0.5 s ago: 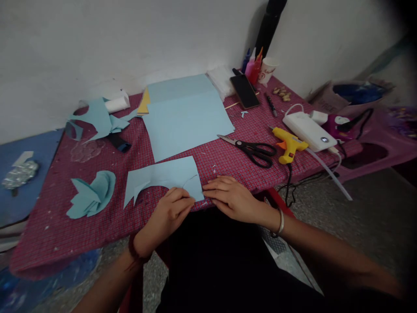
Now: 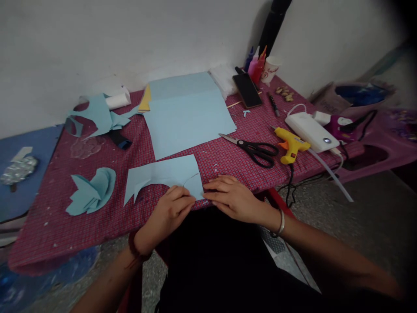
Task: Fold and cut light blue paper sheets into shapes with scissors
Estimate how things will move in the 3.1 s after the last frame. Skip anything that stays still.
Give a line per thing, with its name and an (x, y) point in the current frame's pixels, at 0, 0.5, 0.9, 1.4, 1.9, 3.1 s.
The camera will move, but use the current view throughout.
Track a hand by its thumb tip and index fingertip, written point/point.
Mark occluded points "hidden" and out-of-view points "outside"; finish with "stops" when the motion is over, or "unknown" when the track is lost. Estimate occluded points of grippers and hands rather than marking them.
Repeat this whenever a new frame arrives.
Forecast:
light blue paper sheet with curved cutout: (165, 173) (165, 173) (165, 173) (165, 173) (167, 172) (176, 191)
small light blue paper petal: (194, 188) (192, 189) (191, 190) (191, 189) (192, 188) (194, 215)
left hand: (192, 203)/(197, 204) (186, 204)/(189, 205) (174, 206)/(184, 201) (183, 210)/(185, 213) (182, 198)/(182, 204) (202, 220)/(206, 223)
right hand: (214, 202)/(202, 197) (213, 203)/(203, 199) (211, 203)/(201, 199) (208, 202)/(201, 201) (203, 202)/(201, 199) (203, 237)/(204, 240)

